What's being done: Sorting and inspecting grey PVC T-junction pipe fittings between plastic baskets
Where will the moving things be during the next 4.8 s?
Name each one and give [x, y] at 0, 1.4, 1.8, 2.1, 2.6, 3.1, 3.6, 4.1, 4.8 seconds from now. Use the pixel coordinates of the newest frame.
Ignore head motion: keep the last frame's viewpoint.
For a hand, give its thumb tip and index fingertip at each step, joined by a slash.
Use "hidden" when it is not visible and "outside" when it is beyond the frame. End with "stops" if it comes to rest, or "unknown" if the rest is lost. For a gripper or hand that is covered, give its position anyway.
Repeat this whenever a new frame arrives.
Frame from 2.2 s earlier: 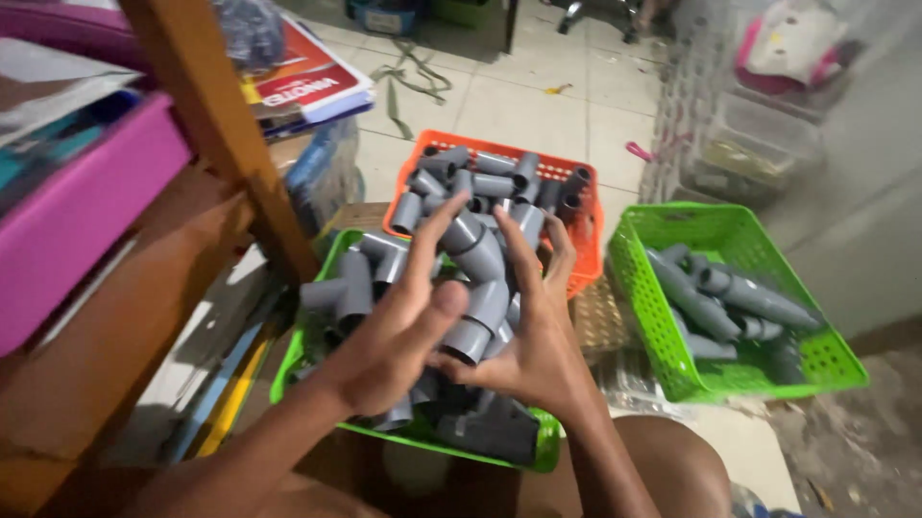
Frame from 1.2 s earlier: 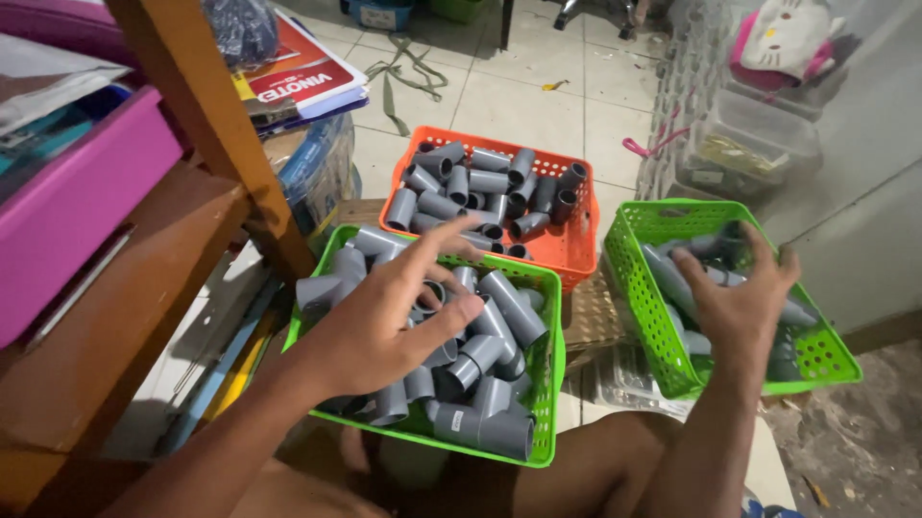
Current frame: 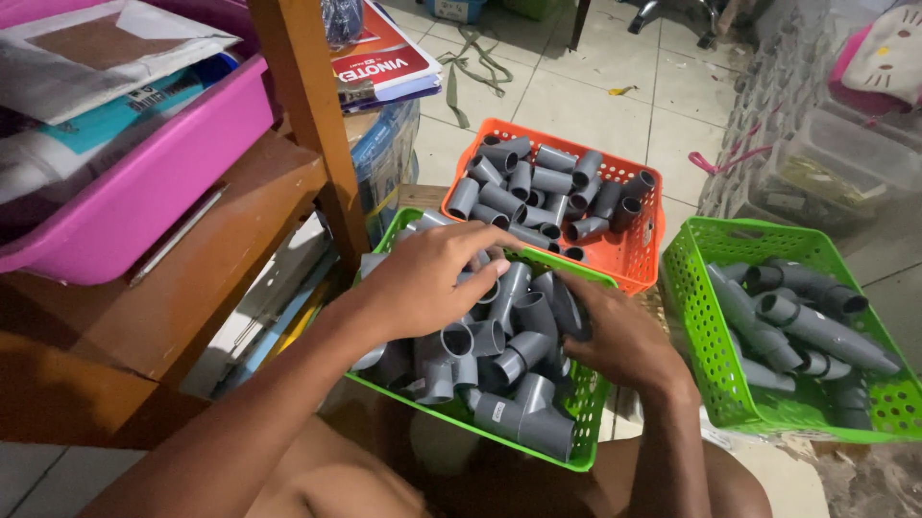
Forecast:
grey PVC tee fitting: [565, 307] [533, 294] [496, 240] [499, 238] [508, 260] [514, 287] [495, 278] [487, 266] [477, 262]
short grey PVC pipe: hidden hidden [584, 228] [581, 227] [635, 226] [564, 252] [532, 224] [510, 205] [473, 198]
left hand: [501, 266]/[516, 247] [537, 310]/[548, 257] [501, 256]/[505, 200] [505, 252]/[511, 206] [522, 263]/[526, 219] [540, 280]/[554, 222] [521, 258]/[526, 204] [496, 229]/[511, 183] [483, 222]/[468, 194]
right hand: [563, 343]/[554, 270] [598, 257]/[575, 236] [587, 238]/[575, 213] [585, 243]/[577, 223] [645, 231]/[652, 193] [574, 266]/[563, 219] [560, 239]/[558, 247] [563, 249]/[565, 238] [593, 254]/[589, 217]

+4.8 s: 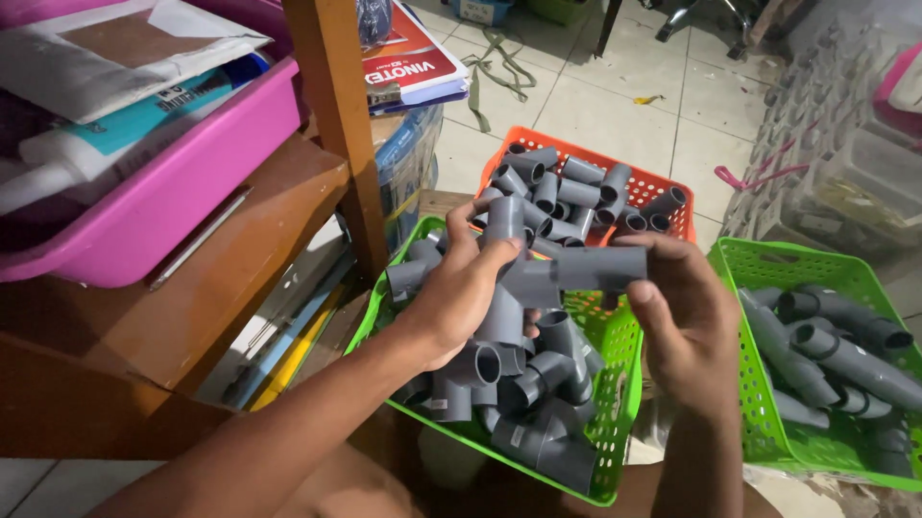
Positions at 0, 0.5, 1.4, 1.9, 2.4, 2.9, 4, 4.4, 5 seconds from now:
grey PVC tee fitting: [506, 281] [505, 275] [560, 304] [506, 219] [515, 229] [528, 243] [561, 294] [564, 298] [569, 311]
short grey PVC pipe: [601, 268] [573, 264] [553, 228] [463, 157] [476, 167] [493, 178] [534, 215] [538, 223] [543, 230]
short grey PVC pipe: hidden hidden hidden hidden hidden [641, 234] [655, 272] [657, 277] [663, 294]
left hand: [515, 241]/[498, 209] [506, 229]/[482, 206] [564, 299]/[566, 204] [501, 199]/[468, 157] [508, 214]/[470, 160] [520, 230]/[486, 169] [555, 278]/[538, 210] [559, 281]/[537, 214] [569, 288]/[546, 227]
right hand: [632, 281]/[628, 240] [568, 309]/[594, 213] [586, 322]/[582, 238] [579, 261]/[561, 230] [560, 255]/[559, 245] [656, 241]/[683, 197] [668, 286]/[684, 242] [681, 292]/[683, 251] [684, 310]/[689, 267]

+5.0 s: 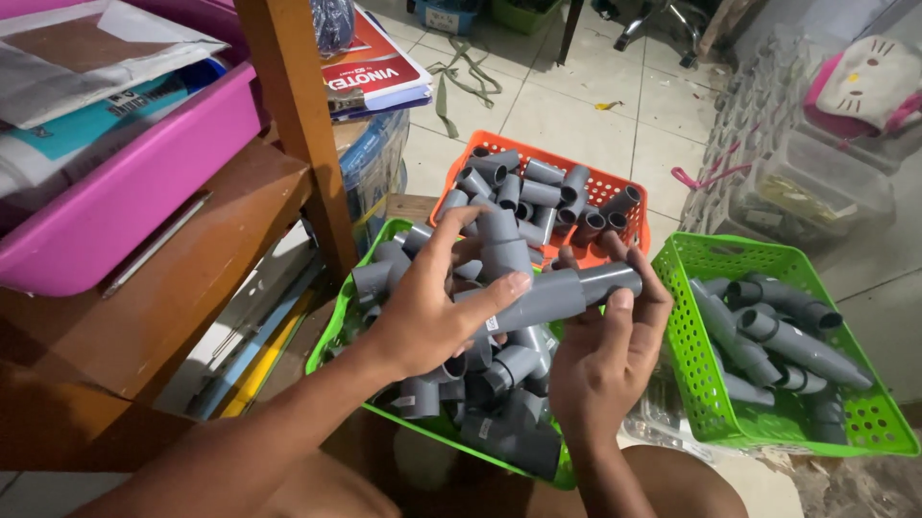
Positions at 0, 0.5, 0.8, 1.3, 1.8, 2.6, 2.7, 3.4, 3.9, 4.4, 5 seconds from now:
grey PVC tee fitting: [517, 298] [518, 301] [498, 283] [689, 243] [744, 283] [721, 286] stops
short grey PVC pipe: hidden hidden hidden [619, 213] [704, 271] hidden hidden hidden hidden hidden hidden
short grey PVC pipe: [497, 226] [499, 230] [482, 206] [710, 183] [780, 273] hidden hidden hidden hidden hidden hidden
short grey PVC pipe: [609, 282] [607, 287] [585, 275] [774, 287] hidden hidden hidden hidden hidden hidden hidden
grey PVC tee fitting: hidden hidden hidden hidden hidden [457, 260] [457, 260] [445, 255] [463, 249] [542, 291] [478, 227]
left hand: [521, 280]/[501, 224] [526, 282]/[502, 226] [492, 247]/[483, 199] [478, 229]/[501, 191] [499, 278]/[512, 259] [460, 231]/[480, 219] [442, 223]/[460, 198] [428, 252]/[426, 215] [447, 236]/[459, 217] [510, 292]/[517, 255] [480, 233]/[480, 222]
right hand: [628, 296]/[632, 257] [612, 309]/[628, 256] [571, 306]/[597, 250] [747, 294]/[772, 268] [763, 300]/[794, 299] [505, 390]/[496, 337] [498, 398]/[490, 345] [506, 431]/[502, 382] [512, 399]/[508, 330] [572, 311]/[574, 273] [581, 222]/[578, 206]

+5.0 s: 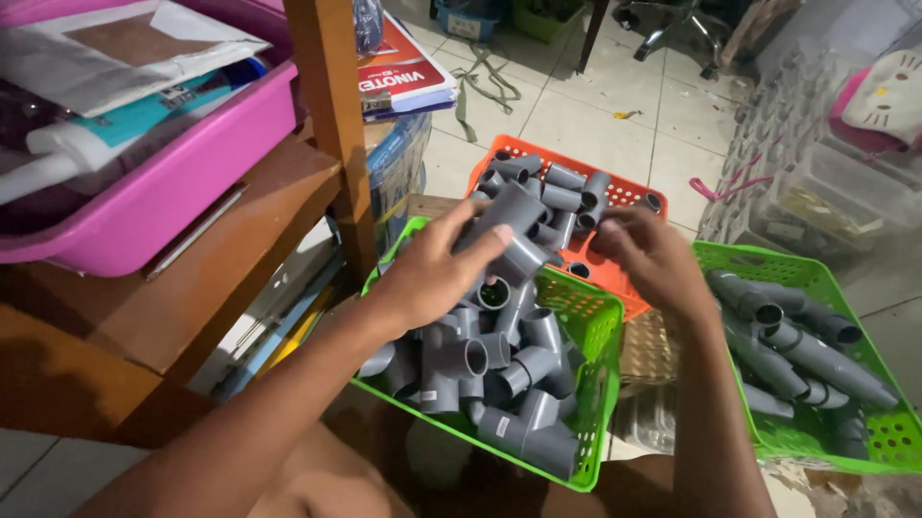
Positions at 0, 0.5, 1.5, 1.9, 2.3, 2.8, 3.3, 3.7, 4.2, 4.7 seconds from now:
grey PVC tee fitting: [506, 226] [492, 219] [495, 234] [503, 251] [488, 236] [495, 267] [518, 306] [526, 318] [513, 305] [485, 272]
short grey PVC pipe: hidden [549, 254] [586, 238] [575, 254] [558, 215] [560, 276] [581, 350] [584, 370] [576, 342] [557, 271]
short grey PVC pipe: hidden hidden hidden hidden hidden [565, 251] [594, 223] [567, 251] [544, 244] [492, 216]
left hand: [508, 232]/[507, 221] [499, 219]/[494, 206] [502, 224]/[483, 202] [514, 240]/[497, 208] [505, 209]/[493, 170] [522, 234]/[508, 230] [558, 282]/[553, 296] [564, 293]/[562, 287] [551, 270]/[541, 233] [509, 225]/[498, 214]
right hand: [604, 227]/[601, 211] [555, 258]/[547, 254] [607, 246]/[609, 223] [588, 260]/[587, 227] [606, 221]/[598, 197] [559, 255]/[556, 257] [616, 220]/[606, 230] [597, 242]/[584, 257] [582, 242]/[544, 240] [571, 260]/[564, 256]

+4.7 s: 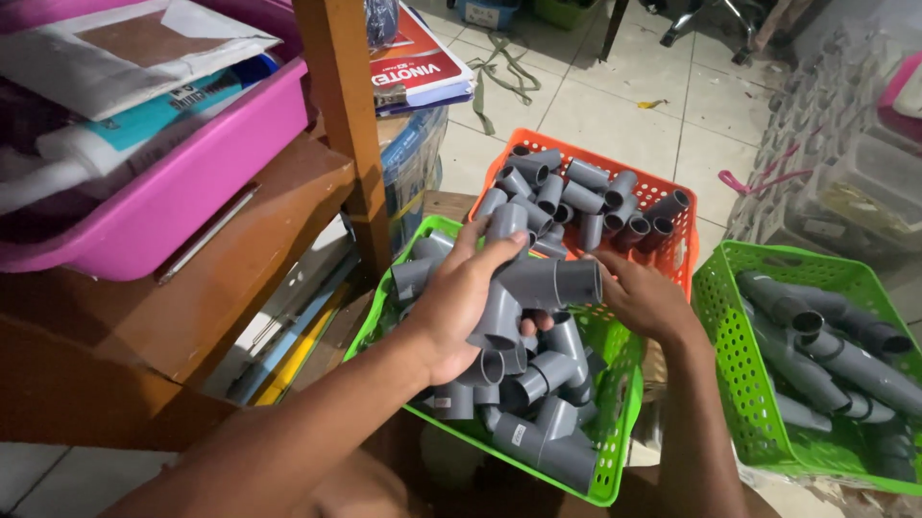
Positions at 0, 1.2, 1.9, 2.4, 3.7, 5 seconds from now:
grey PVC tee fitting: [501, 282] [506, 267] [470, 225] [499, 240] [827, 254] [901, 417]
short grey PVC pipe: [578, 282] [576, 241] [520, 173] [561, 189] outside outside
short grey PVC pipe: [509, 223] [478, 215] [415, 192] [444, 186] [787, 177] hidden
short grey PVC pipe: hidden [614, 264] [572, 278] [546, 301] [858, 321] hidden
left hand: [526, 234]/[516, 220] [506, 224]/[483, 221] [441, 191]/[417, 191] [479, 203]/[444, 177] [604, 359]/[595, 221] [599, 350]/[605, 238]
right hand: [592, 266]/[584, 259] [581, 272]/[589, 261] [595, 318]/[610, 284] [540, 339]/[565, 291] [770, 294]/outside [877, 467]/outside

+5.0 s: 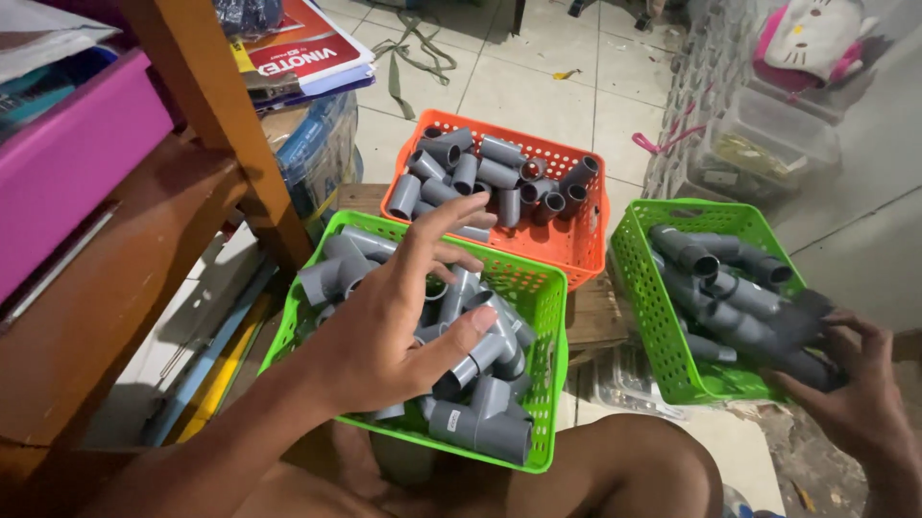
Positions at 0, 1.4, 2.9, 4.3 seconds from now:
grey PVC tee fitting: [785, 334] [711, 363] stops
short grey PVC pipe: [811, 307] [739, 342] stops
grey PVC tee fitting: hidden [371, 254] [423, 225] [400, 208]
left hand: [486, 319]/[480, 204] [320, 261]/[362, 235] [421, 265]/[417, 212] [411, 225]/[396, 199]
right hand: [771, 380]/[831, 323] [418, 373]/[394, 300] [547, 217]/[556, 178] [477, 236]/[480, 250]

